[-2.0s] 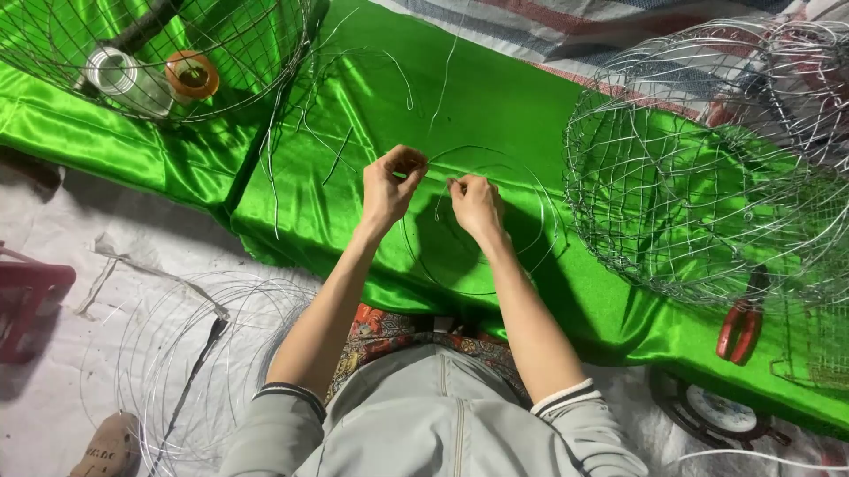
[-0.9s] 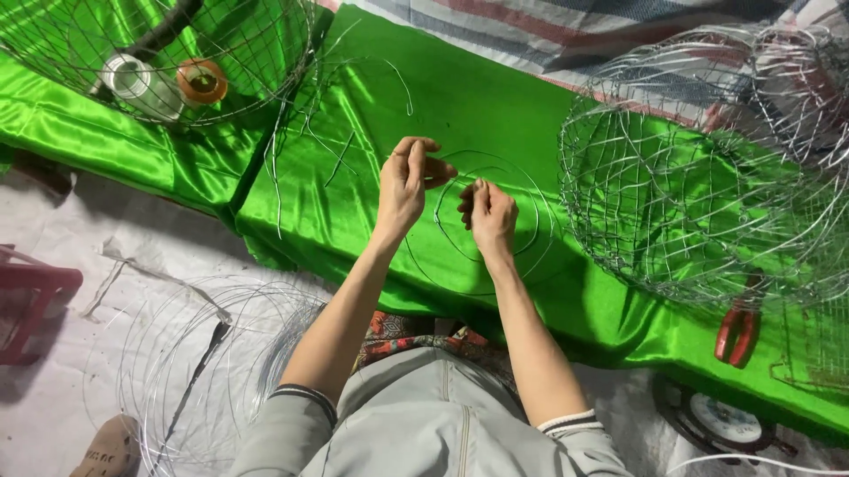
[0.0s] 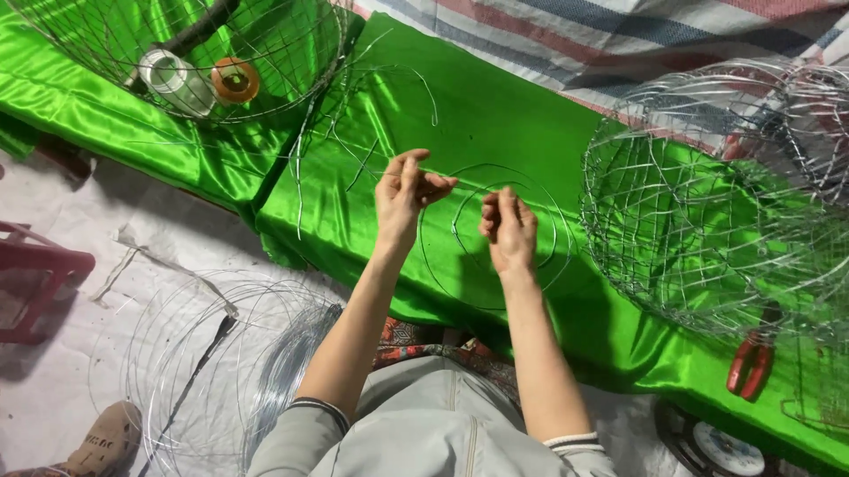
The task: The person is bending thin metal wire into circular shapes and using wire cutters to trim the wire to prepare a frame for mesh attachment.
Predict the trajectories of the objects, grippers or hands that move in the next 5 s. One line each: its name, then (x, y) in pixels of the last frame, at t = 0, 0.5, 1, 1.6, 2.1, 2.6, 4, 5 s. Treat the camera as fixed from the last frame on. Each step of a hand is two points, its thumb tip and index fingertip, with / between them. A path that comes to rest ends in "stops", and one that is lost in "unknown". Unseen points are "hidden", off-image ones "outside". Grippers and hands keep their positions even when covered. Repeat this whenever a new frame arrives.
long thin silver wire strand: (448, 180) (355, 174) (308, 193) (302, 194) (349, 191) (382, 178) (297, 164) (256, 184)
red-handled wire cutters: (756, 354) (756, 354) (756, 354) (756, 354) (756, 354) (756, 354) (782, 410) (462, 222)
left hand: (407, 160)/(423, 154) (214, 159)/(239, 143) (110, 185)/(154, 173) (116, 175)/(153, 162) (442, 212)/(447, 198) (468, 190)/(479, 189) (438, 171)/(446, 169) (408, 173)/(420, 170)
right hand: (509, 187)/(489, 198) (541, 181)/(522, 195) (496, 199)/(482, 217) (487, 201)/(474, 216) (511, 193)/(491, 215) (610, 296)/(595, 299) (738, 438)/(772, 399) (457, 240)/(461, 224)

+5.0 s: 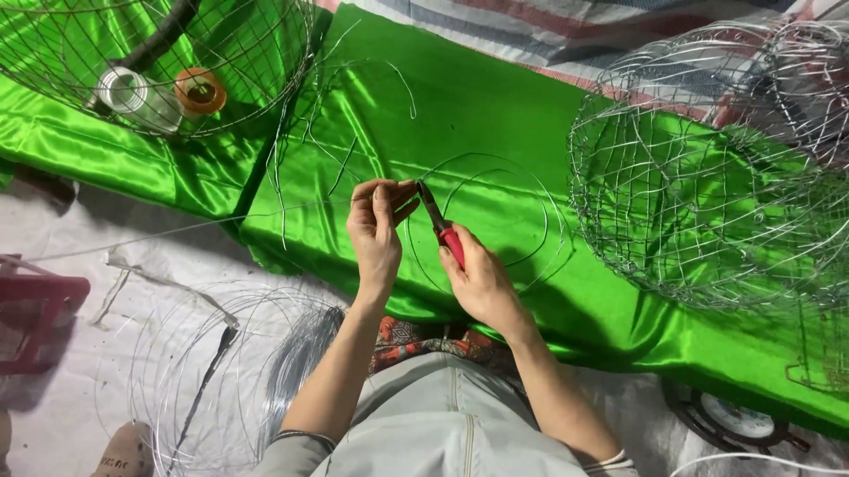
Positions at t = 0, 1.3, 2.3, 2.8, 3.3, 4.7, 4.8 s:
long thin silver wire strand: (219, 221) (211, 234) (188, 232) (196, 227) (221, 220) (229, 199) (229, 202)
red-handled wire cutters: (443, 231) (441, 224) (426, 241) stops
left hand: (379, 189)/(392, 183) (366, 194)/(390, 189) (335, 183)/(360, 179) (347, 187)/(369, 184) (345, 191)/(368, 186) (362, 190)/(385, 191) (362, 191)/(386, 190)
right hand: (439, 251)/(443, 231) (440, 234)/(443, 215) (435, 231)/(401, 234) (441, 226)/(401, 226) (441, 225)/(405, 221) (429, 234)/(416, 240) (426, 236)/(419, 243)

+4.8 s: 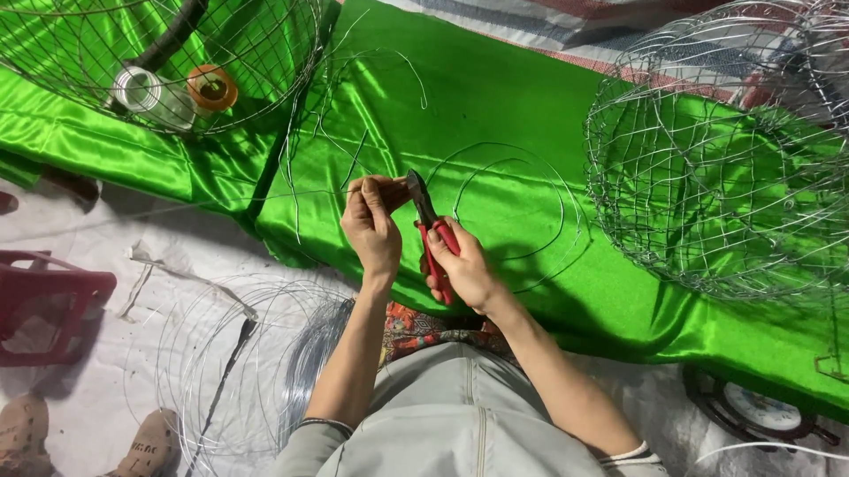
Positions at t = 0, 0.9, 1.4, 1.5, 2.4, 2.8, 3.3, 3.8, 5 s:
long thin silver wire strand: (232, 197) (227, 233) (233, 234) (221, 217) (232, 227) (247, 223) (237, 226) (241, 223) (243, 219)
left hand: (365, 183)/(389, 182) (393, 179)/(383, 183) (380, 174)/(370, 171) (379, 173)/(369, 170) (378, 182)/(377, 181) (383, 185)/(381, 182) (380, 186)/(379, 184) (388, 191)/(387, 190) (388, 186)/(385, 182)
right hand: (431, 228)/(424, 234) (429, 240)/(428, 211) (409, 252)/(416, 231) (418, 247)/(425, 223) (431, 238)/(430, 184) (431, 238)/(429, 183) (430, 240)/(422, 191) (431, 250)/(426, 186) (432, 244)/(429, 187)

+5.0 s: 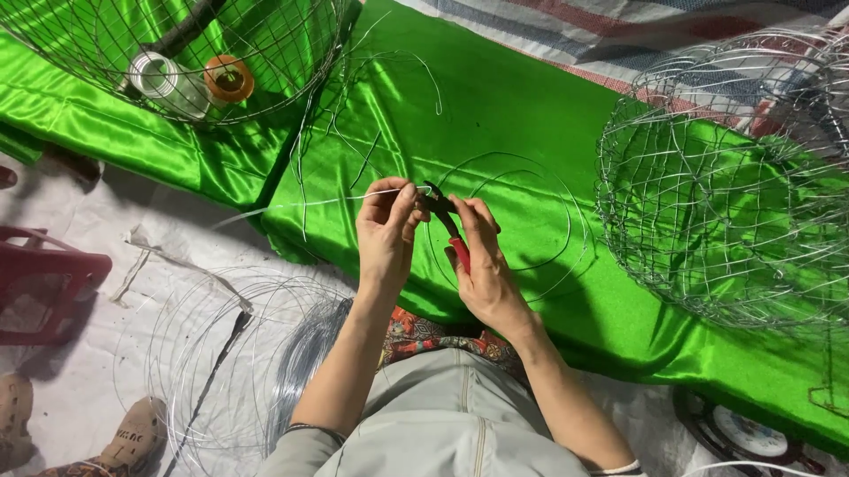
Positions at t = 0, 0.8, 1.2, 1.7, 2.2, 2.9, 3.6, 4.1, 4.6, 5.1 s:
left hand: (408, 186)/(405, 182) (404, 180)/(408, 213) (399, 181)/(405, 215) (398, 179)/(402, 215) (400, 177)/(404, 212) (406, 182)/(408, 209) (407, 181)/(409, 208) (407, 180)/(410, 210) (408, 178)/(414, 213) (411, 181)/(417, 211)

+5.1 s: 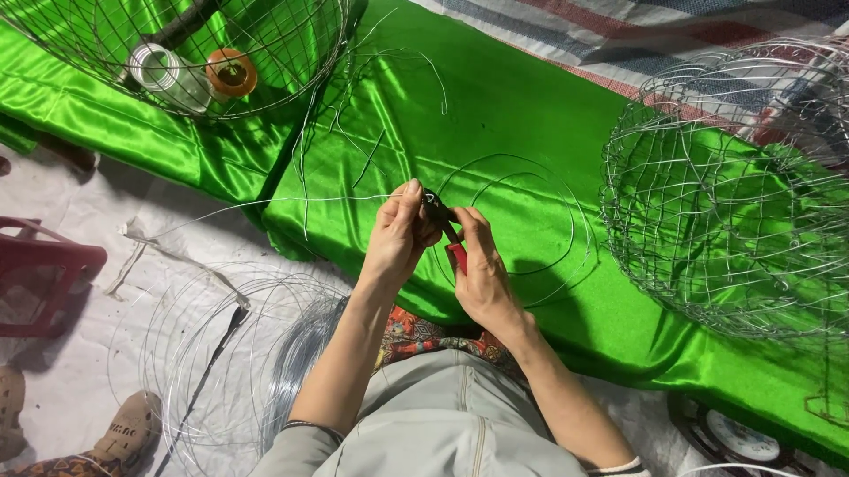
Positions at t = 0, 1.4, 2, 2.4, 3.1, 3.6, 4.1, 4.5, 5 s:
long thin silver wire strand: (252, 203) (255, 233) (255, 232) (242, 219) (261, 216) (257, 226) (259, 227) stops
right hand: (455, 254)/(452, 202) (448, 250)/(450, 210) (452, 255)/(447, 219) (451, 256)/(449, 233) (446, 246)/(451, 211) (447, 241)/(447, 205) (444, 240)/(442, 205) (444, 239)/(443, 207) (447, 243)/(442, 214)

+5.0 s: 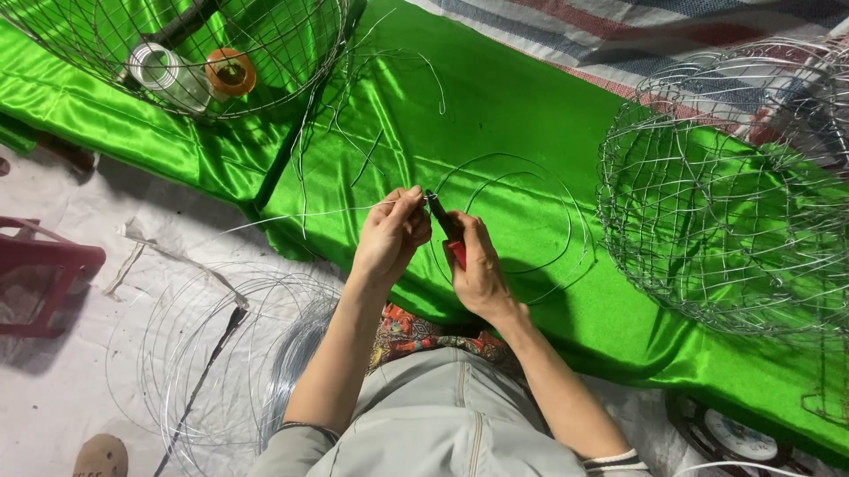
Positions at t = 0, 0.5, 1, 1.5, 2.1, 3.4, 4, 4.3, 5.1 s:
long thin silver wire strand: (263, 221) (248, 209) (284, 157) (337, 125) (393, 105) (436, 84) (451, 92) (432, 84) (460, 76)
red-handled wire cutters: (452, 237) (454, 241) (454, 253) (456, 265) (451, 272) (460, 249) (455, 249) (456, 248) (472, 263)
left hand: (414, 188)/(415, 206) (414, 188)/(424, 199) (397, 175)/(404, 199) (410, 208)/(404, 219) (410, 226)/(409, 232) (433, 180)/(429, 202) (434, 180)/(435, 198) (430, 177)/(436, 193) (456, 199)/(483, 160)
right hand: (447, 244)/(442, 214) (446, 253)/(442, 233) (433, 271)/(451, 244) (449, 286)/(442, 264) (458, 292)/(455, 275) (459, 265)/(454, 254) (448, 267)/(450, 254) (458, 261)/(452, 244) (463, 274)/(446, 266)

